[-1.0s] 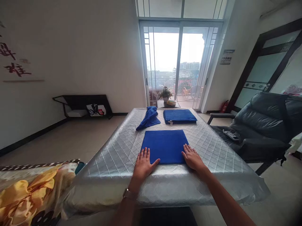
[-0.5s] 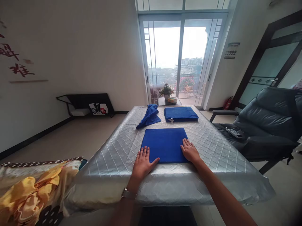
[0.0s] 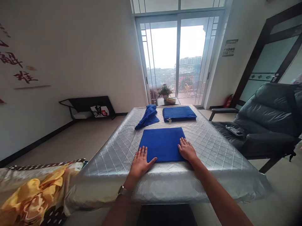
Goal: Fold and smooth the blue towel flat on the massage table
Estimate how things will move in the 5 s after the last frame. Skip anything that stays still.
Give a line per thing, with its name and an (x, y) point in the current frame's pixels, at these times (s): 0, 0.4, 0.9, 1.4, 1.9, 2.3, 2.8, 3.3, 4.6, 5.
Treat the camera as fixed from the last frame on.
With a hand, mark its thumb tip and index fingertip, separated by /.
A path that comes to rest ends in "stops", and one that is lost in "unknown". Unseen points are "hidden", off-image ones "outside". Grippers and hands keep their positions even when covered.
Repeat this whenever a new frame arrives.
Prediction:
left hand: (156, 157)/(146, 147) (170, 150)/(162, 143) (164, 149)/(158, 142) (152, 151)/(145, 144) (152, 151)/(145, 144) (152, 151)/(145, 144) (162, 144)/(157, 139) (170, 140)/(165, 135) (152, 140)/(146, 136) (149, 139)/(143, 135)
right hand: (179, 145)/(180, 139) (179, 145)/(180, 139) (179, 145)/(180, 139) (179, 145)/(181, 139) (179, 144)/(180, 139) (177, 139)/(179, 134) (177, 139)/(179, 134) (177, 139)/(179, 134) (176, 133)/(178, 129) (176, 133)/(178, 129)

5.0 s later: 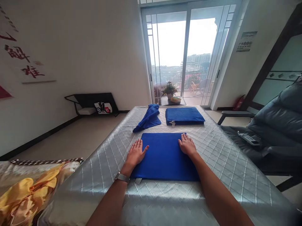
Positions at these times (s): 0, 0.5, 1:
left hand: (147, 146)/(141, 140) (187, 142)/(185, 137) (169, 140)/(165, 134)

